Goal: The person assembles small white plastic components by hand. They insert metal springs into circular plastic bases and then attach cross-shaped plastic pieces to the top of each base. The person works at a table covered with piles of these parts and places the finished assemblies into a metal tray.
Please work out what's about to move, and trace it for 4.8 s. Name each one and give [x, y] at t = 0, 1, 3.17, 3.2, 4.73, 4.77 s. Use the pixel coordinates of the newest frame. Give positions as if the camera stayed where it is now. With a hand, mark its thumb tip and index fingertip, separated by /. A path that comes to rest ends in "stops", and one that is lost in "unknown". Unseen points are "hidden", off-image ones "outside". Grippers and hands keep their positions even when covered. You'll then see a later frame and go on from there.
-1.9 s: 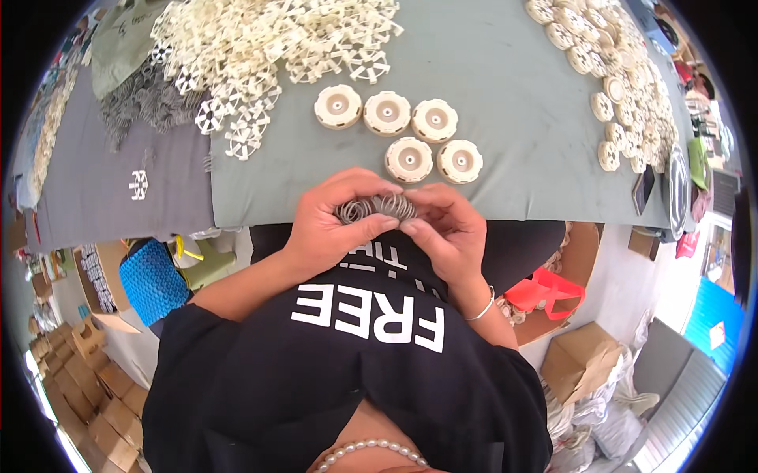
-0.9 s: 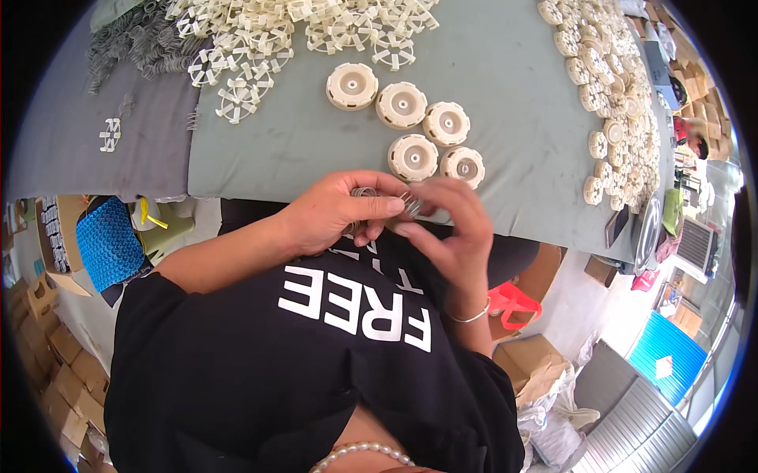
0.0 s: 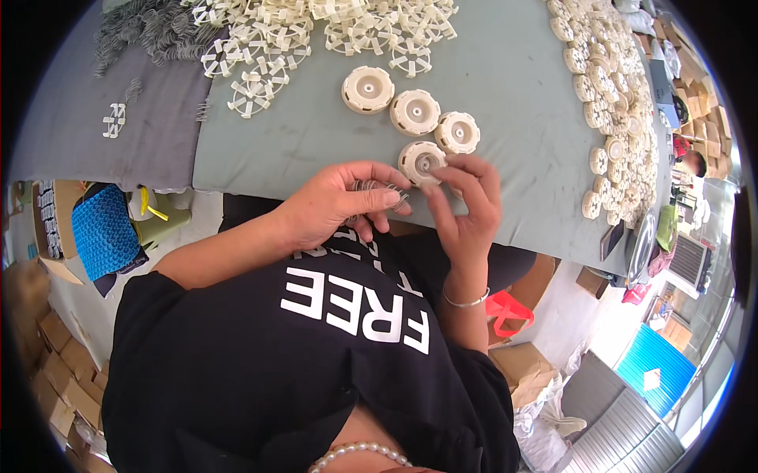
round cream plastic base: [367, 90] [367, 90] [363, 86] [362, 87] [354, 134] [374, 114]
bunch of metal springs: [373, 193] [367, 209] hidden hidden hidden hidden
left hand: [396, 194]/[403, 191] [386, 181]/[403, 178] [362, 126]/[356, 73] [362, 121]/[353, 61] [334, 142]/[326, 93] [335, 143]/[327, 93]
right hand: [423, 188]/[436, 173] [389, 207]/[400, 180] [394, 114]/[402, 87] [394, 107]/[404, 84] [377, 151]/[381, 110] [395, 137]/[403, 98]

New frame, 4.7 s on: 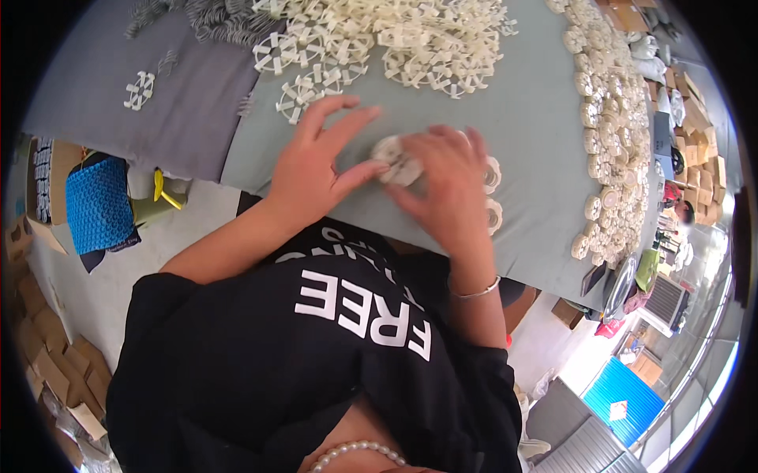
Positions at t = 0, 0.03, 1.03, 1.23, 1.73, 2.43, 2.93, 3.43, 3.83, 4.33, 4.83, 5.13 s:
round cream plastic base: [396, 162] [416, 147] hidden hidden hidden hidden hidden hidden hidden hidden hidden hidden
round cream plastic base: hidden hidden [435, 153] [435, 154] [437, 161] [436, 154] [402, 178] [403, 178] [402, 178] [395, 175] [576, 168] [576, 168]
round cream plastic base: [456, 198] [456, 198] [456, 198] [456, 198] [456, 198] [456, 198] [456, 198] [456, 198] [456, 198] [456, 198] [461, 198] [383, 190]
metal coil spring: [454, 201] [454, 201] [454, 201] [454, 201] [454, 201] [454, 201] [454, 201] [454, 201] [456, 200] [459, 199] [462, 198] [385, 192]
white spoked plastic piece: hidden hidden [537, 106] [537, 106] [537, 106] [537, 106] [526, 158] [536, 168] [442, 172] [397, 173] [576, 167] [576, 167]
white spoked plastic piece: hidden hidden [520, 90] [520, 90] [520, 90] [520, 90] [520, 90] [520, 90] [520, 90] [520, 90] [487, 125] [416, 146]
left hand: [376, 167]/[379, 118] [377, 168]/[380, 119] [430, 176]/[449, 134] [429, 177]/[447, 133] [434, 183]/[454, 138] [426, 177]/[453, 136] [391, 202]/[422, 156] [397, 195]/[417, 162] [399, 185]/[410, 151] [400, 181]/[415, 147] [448, 225]/[461, 179] [374, 218]/[393, 167]
right hand: [410, 180]/[423, 145] [428, 170]/[444, 137] [578, 112]/[580, 102] [563, 76]/[570, 67] [537, 28]/[536, 21] [529, 113]/[548, 99] [530, 161]/[542, 158] [528, 180]/[543, 162] [442, 202]/[473, 167] [401, 196]/[432, 159] [485, 133]/[497, 121] [421, 142]/[436, 121]

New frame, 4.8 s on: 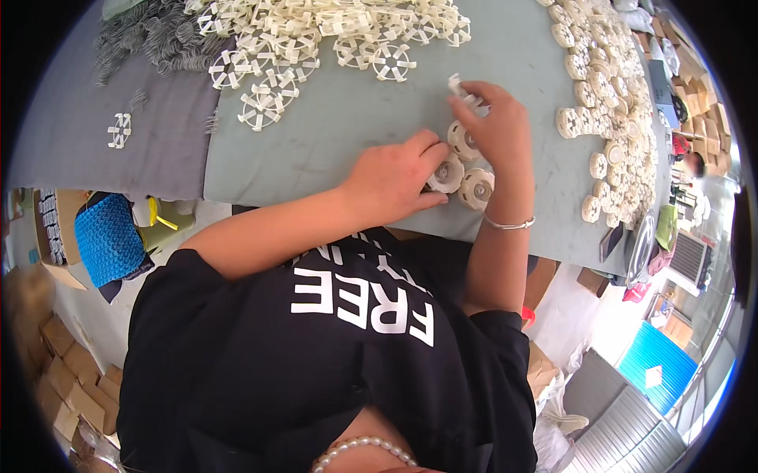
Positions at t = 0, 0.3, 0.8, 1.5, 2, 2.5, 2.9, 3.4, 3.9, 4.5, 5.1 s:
round cream plastic base: [463, 140] [463, 140] [463, 140] [463, 140] [463, 140] [463, 140] [468, 135] [436, 164] [436, 165] [434, 167] [527, 116]
round cream plastic base: [444, 173] [358, 180] [359, 178] [360, 181] [541, 131] [558, 146] stops
metal coil spring: [444, 173] [358, 180] [351, 178] hidden hidden hidden hidden hidden hidden hidden hidden
white spoked plastic piece: [464, 93] [392, 128] [420, 131] [363, 181] [544, 130] [559, 146] stops
white spoked plastic piece: hidden hidden hidden hidden [261, 111] [373, 130] [534, 127] [523, 167] [527, 167] [437, 167] [530, 117]
white spoked plastic piece: hidden hidden hidden hidden hidden [363, 116] [521, 110] [531, 154] stops
left hand: [435, 204]/[441, 152] [354, 208]/[363, 155] [347, 196]/[360, 158] [344, 190]/[345, 156] [273, 126]/[259, 106] [368, 139]/[377, 134] [450, 155]/[466, 115] [419, 181]/[439, 143] [424, 188]/[444, 146] [426, 181]/[440, 140] [433, 181]/[443, 140]
right hand: [456, 101]/[468, 86] [388, 123]/[400, 99] [406, 156]/[415, 113] [348, 203]/[368, 163] [519, 143]/[547, 124] [363, 166]/[381, 108] [536, 149]/[545, 124] [508, 182]/[532, 156] [520, 181]/[538, 152] [447, 196]/[455, 157] [509, 146]/[538, 121]

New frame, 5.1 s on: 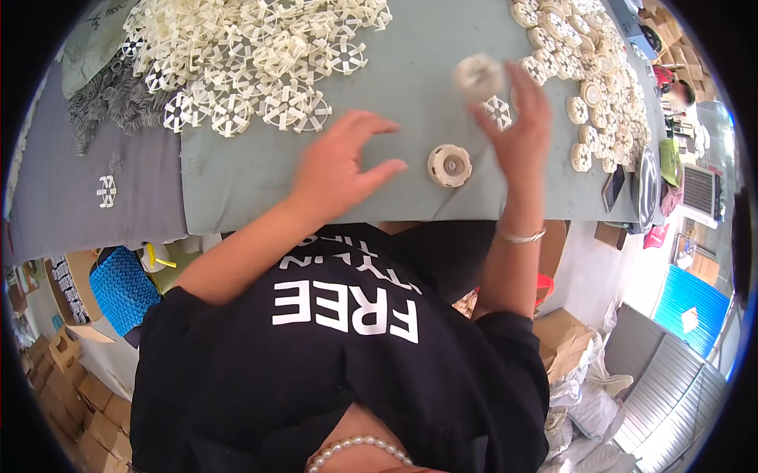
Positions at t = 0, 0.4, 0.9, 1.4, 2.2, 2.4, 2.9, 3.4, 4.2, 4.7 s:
round cream plastic base: [449, 166] [445, 179] [438, 179] [436, 178] hidden hidden hidden hidden hidden hidden
white spoked plastic piece: [496, 114] [482, 141] [437, 178] [437, 179] hidden hidden hidden hidden hidden hidden
red fabric bag: [544, 290] [544, 290] [544, 290] [544, 290] [544, 290] [522, 290] [517, 289] [493, 319] [479, 336] [491, 279]
left hand: [396, 168]/[395, 125] [438, 202]/[452, 154] [434, 191]/[439, 149] [420, 188]/[434, 143] [401, 163]/[408, 155] [400, 163]/[407, 155] [410, 214]/[415, 209] [402, 279]/[409, 268] [418, 314]/[427, 317] [456, 323]/[453, 322]
right hand: [470, 113]/[492, 80] [477, 162]/[490, 127] [453, 201]/[447, 161] [423, 211]/[469, 151] [523, 281]/[549, 273] [491, 273]/[505, 263] [525, 295]/[530, 291] [567, 307]/[561, 301] [575, 294]/[568, 287] [638, 204]/[629, 200]

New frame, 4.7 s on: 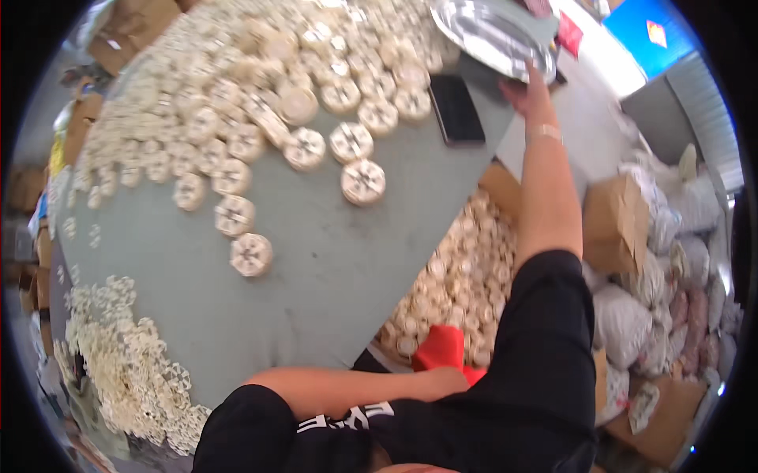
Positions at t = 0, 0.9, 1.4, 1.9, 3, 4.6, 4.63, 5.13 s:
red fabric bag: [445, 355] [457, 390] [462, 382] [464, 381] [438, 350] [432, 351] stops
round metal tray: [491, 38] [518, 333] [505, 340] [480, 341] [467, 250] [164, 280] [158, 276] [154, 284]
left hand: [456, 403]/[457, 400] [433, 429]/[437, 427] [445, 426]/[441, 422] [447, 418]/[444, 416] [435, 398]/[429, 393] [176, 363]/[192, 352] [169, 353]/[185, 345] [140, 314]/[115, 294]
right hand: [518, 58]/[510, 63] [512, 356]/[537, 345] [495, 367]/[522, 360] [472, 363]/[477, 359] [459, 285]/[456, 282] [221, 280]/[215, 267] [212, 270]/[208, 260] [166, 292]/[148, 257]

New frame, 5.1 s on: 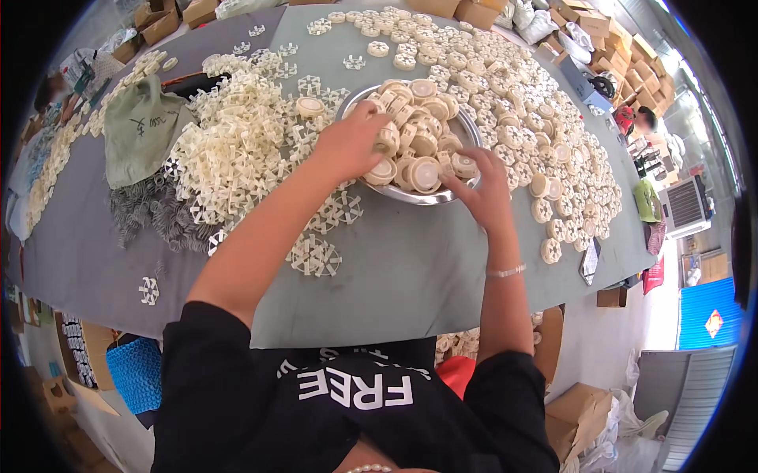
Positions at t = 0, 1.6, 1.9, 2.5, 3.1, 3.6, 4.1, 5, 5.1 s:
small cluster of metal springs: hidden hidden hidden [363, 333] [378, 323] [368, 317] [357, 312] hidden hidden
metal coil spring: hidden hidden hidden hidden hidden [428, 319] [410, 294] stops
white spoked plastic piece: hidden hidden hidden hidden hidden hidden hidden [350, 206] [383, 217]
left hand: [380, 150]/[384, 117] [368, 295]/[363, 272] [314, 282]/[304, 268] [355, 322]/[366, 314] [378, 324]/[380, 308] [374, 325]/[373, 333] [357, 320]/[367, 301] [355, 317]/[349, 276] [331, 326]/[324, 286]
right hand: [448, 175]/[465, 151] [418, 288]/[421, 278] [377, 300]/[375, 293] [381, 340]/[377, 315] [408, 320]/[410, 297] [416, 329]/[423, 308] [413, 300]/[419, 297] [359, 218]/[356, 195] [389, 232]/[386, 206]

